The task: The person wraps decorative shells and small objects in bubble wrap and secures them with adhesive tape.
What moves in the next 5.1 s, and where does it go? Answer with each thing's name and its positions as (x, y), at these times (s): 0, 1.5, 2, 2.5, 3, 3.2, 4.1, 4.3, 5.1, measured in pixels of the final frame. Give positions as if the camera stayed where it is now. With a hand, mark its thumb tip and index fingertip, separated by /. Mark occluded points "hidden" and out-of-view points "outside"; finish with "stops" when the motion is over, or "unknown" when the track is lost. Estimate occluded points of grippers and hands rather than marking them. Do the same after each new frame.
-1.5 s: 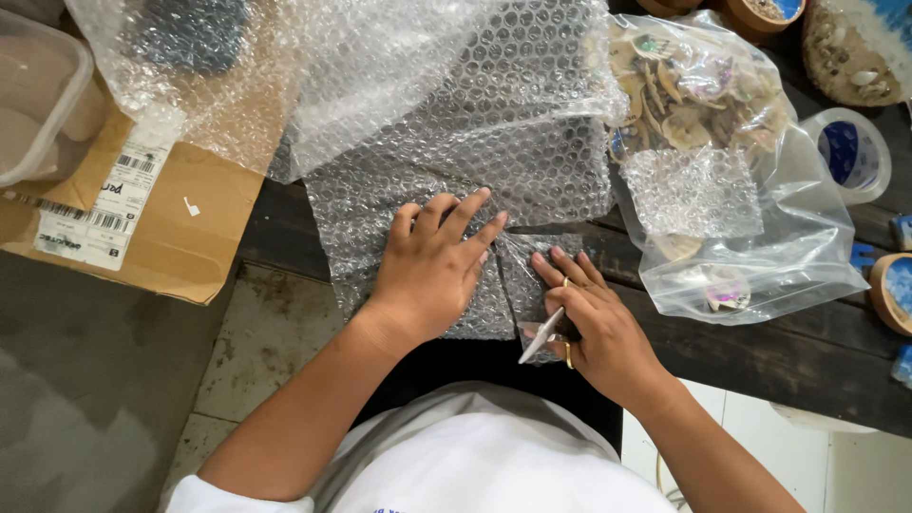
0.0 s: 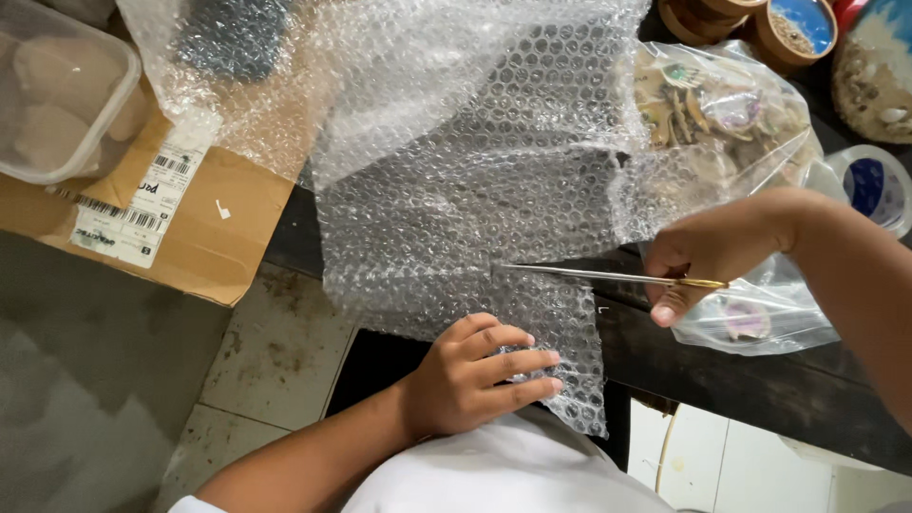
gold-handled scissors: (627, 278) (804, 298) (883, 242) outside (770, 374) (663, 390) (809, 430) (766, 434) (766, 356)
large bubble wrap sheet: (470, 178) (485, 128) (494, 132) (534, 118) (526, 125) (529, 125) (527, 112) (527, 112) (514, 126)
squarish bubble wrap piece: hidden (652, 319) (730, 198) (879, 168) (807, 197) stops
left hand: (538, 386)/(556, 385) (608, 391)/(635, 373) (469, 289)/(481, 252) (526, 245)/(546, 206) (498, 298)/(499, 262) (506, 299)/(509, 254) (516, 318)/(511, 268) (529, 355)/(532, 291) (493, 369)/(462, 385)
right hand: (655, 322)/(677, 322) (686, 305)/(733, 309) (735, 207)/(773, 186) (857, 193)/(907, 197) (728, 427)/(707, 428) (681, 473)/(627, 459) (781, 470)/(803, 472) (749, 493)/(767, 482) (750, 450)/(699, 427)

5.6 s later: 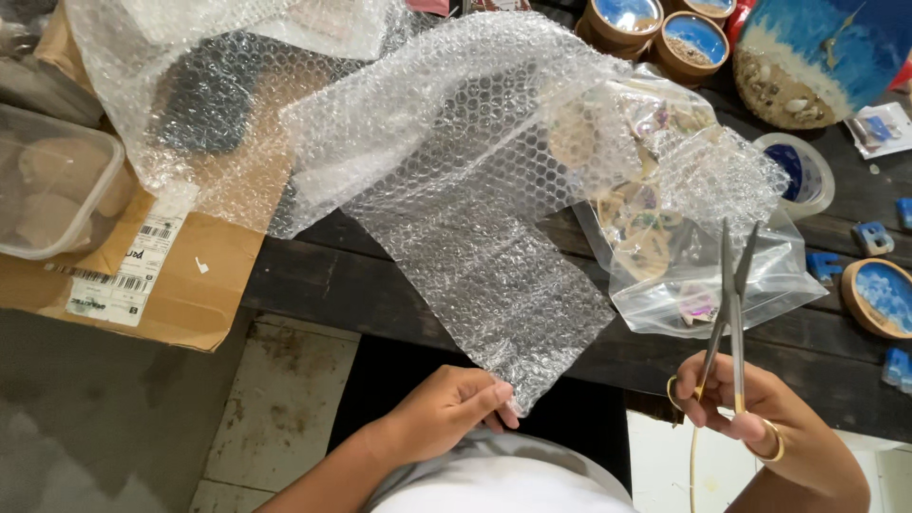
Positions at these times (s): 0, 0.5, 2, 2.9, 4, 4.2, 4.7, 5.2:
gold-handled scissors: (731, 313) (675, 356) (623, 403) (610, 418) (596, 415) (598, 418) (590, 414) (578, 397)
large bubble wrap sheet: (456, 164) (447, 161) (448, 174) (448, 178) (440, 191) stops
left hand: (509, 388)/(513, 422) (501, 393)/(509, 426) (517, 379)/(516, 339) (523, 356)/(519, 353) (538, 372)/(530, 375) (536, 372)/(528, 375) (540, 385)/(533, 384) (541, 387)/(530, 389)
right hand: (720, 411)/(677, 402) (634, 446)/(601, 402) (666, 467)/(649, 489) (652, 472)/(651, 493) (635, 469)/(638, 484) (615, 479)/(646, 487) (625, 472)/(627, 481) (595, 458)/(622, 457)

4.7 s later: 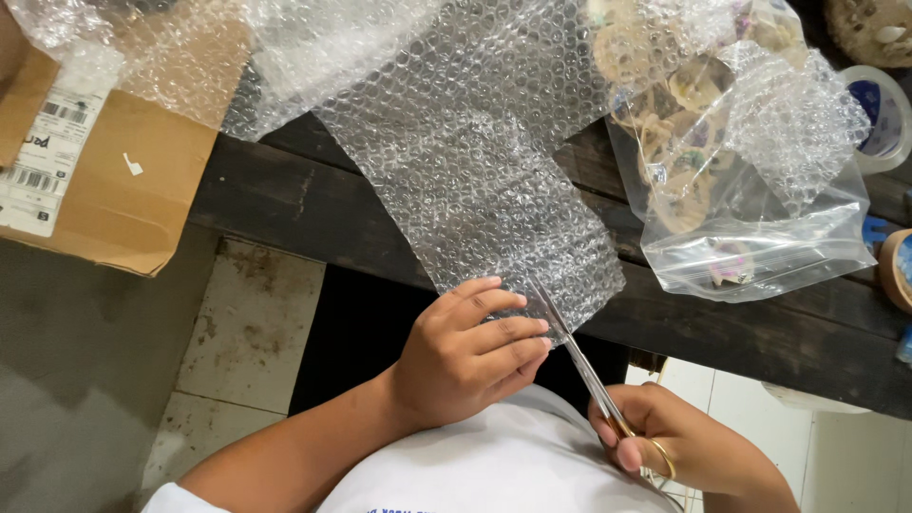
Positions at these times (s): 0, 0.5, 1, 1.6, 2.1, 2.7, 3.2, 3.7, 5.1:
gold-handled scissors: (591, 378) (580, 358) (577, 339) (556, 305) (547, 293) (624, 340) (665, 294) (633, 324) (534, 340)
large bubble wrap sheet: (449, 93) (441, 93) (440, 88) (440, 83) (439, 78) (441, 74) (420, 81) (419, 70) (432, 112)
left hand: (548, 349)/(540, 347) (550, 352)/(536, 353) (555, 360)/(544, 360) (554, 361)/(546, 361) (555, 362)/(550, 359) (410, 240)/(449, 199) (439, 272)/(439, 222) (472, 260)/(491, 207) (514, 271)/(516, 268)
right hand: (628, 446)/(620, 446) (594, 426)/(617, 422) (602, 407)/(621, 397) (575, 372)/(592, 375) (560, 357)/(585, 366) (630, 408)/(647, 405) (587, 359)/(605, 352) (617, 414)/(600, 415) (525, 385)/(532, 419)

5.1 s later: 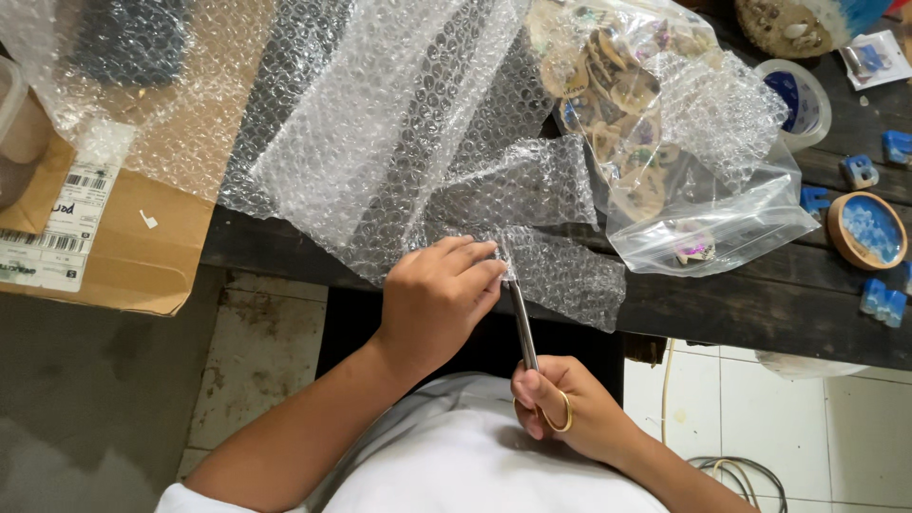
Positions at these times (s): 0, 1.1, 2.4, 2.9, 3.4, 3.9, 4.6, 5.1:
gold-handled scissors: (524, 335) (519, 298) (545, 227) (577, 189) (585, 205) (881, 247) (820, 276) (777, 268)
large bubble wrap sheet: (406, 143) (405, 139) (406, 133) (323, 71) (304, 42) (289, 44) stops
narrow bubble wrap strip: hidden (595, 271) (595, 271) (595, 271) (595, 271) (596, 227) (505, 251) (463, 254)
left hand: (496, 273)/(498, 269) (494, 255)/(498, 256) (503, 270)/(511, 273) outside/(196, 11) outside (512, 277)/(510, 221) (438, 238)/(453, 183) (451, 211)/(449, 177)
right hand: (521, 376)/(533, 410) (522, 328)/(501, 370) (538, 247)/(536, 304) (546, 233)/(537, 271) (533, 275)/(533, 298) (780, 278)/(785, 298) (768, 293)/(805, 314) (743, 290)/(767, 308)

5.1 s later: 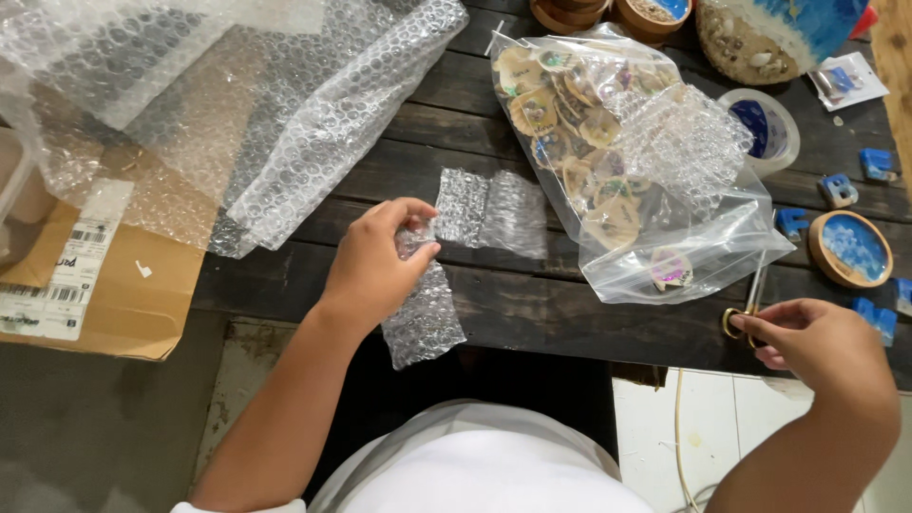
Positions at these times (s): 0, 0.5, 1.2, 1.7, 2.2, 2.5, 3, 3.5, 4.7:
gold-handled scissors: (752, 296) (697, 308) hidden hidden (692, 279) stops
narrow bubble wrap strip: (422, 306) (449, 302) (436, 301) (407, 307) (390, 320) (396, 315) (365, 400) (448, 419) (351, 278)
small rectangular bubble wrap piece: (490, 211) (490, 211) (490, 211) (490, 211) (438, 226) (429, 227) (440, 303) (588, 339) (591, 305)
clear zip bag of shells: (631, 168) (631, 168) (645, 160) (616, 153) (519, 152) (504, 146) stops
left hand: (433, 250)/(431, 219) (454, 255)/(477, 220) (441, 232)/(452, 212) (446, 248)/(464, 239) (435, 268)/(461, 272) (423, 259)/(446, 264) (394, 326)/(427, 323) (510, 356)/(547, 366) (391, 208)/(377, 176)
right hand: (730, 315)/(757, 332) (687, 328)/(700, 326) (523, 151)/(555, 103) (501, 65)/(493, 74) (433, 26)/(421, 34) (434, 40)/(433, 22) (578, 313)/(580, 280) (647, 317)/(579, 276) (629, 299)/(629, 275)

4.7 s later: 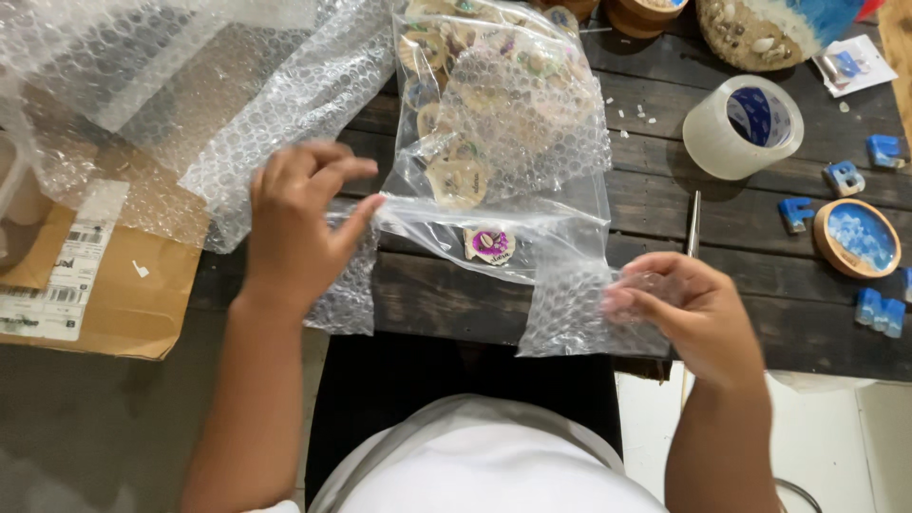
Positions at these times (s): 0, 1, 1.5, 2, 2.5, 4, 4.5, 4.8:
narrow bubble wrap strip: (345, 278) (354, 259) stops
small rectangular bubble wrap piece: (587, 302) (426, 330) (425, 314) (505, 339) (500, 325) (489, 321) (505, 327) (519, 320)
scallop shell with purple inside: (489, 242) (496, 242) (571, 252) (531, 330) (542, 310) (514, 305) (533, 311) (531, 300)
left hand: (386, 207)/(370, 176) (382, 308)/(393, 319) (386, 285)/(406, 297) (475, 298)/(484, 303) (473, 303)/(490, 302) (498, 305)/(462, 311) (514, 312)/(481, 310) (504, 301)/(502, 273)
right hand: (627, 296)/(627, 271) (507, 258)/(509, 211) (552, 267)/(560, 239) (559, 344)/(536, 336) (548, 328)/(546, 318) (542, 326)/(526, 308) (538, 328)/(550, 295) (533, 315)/(554, 286)

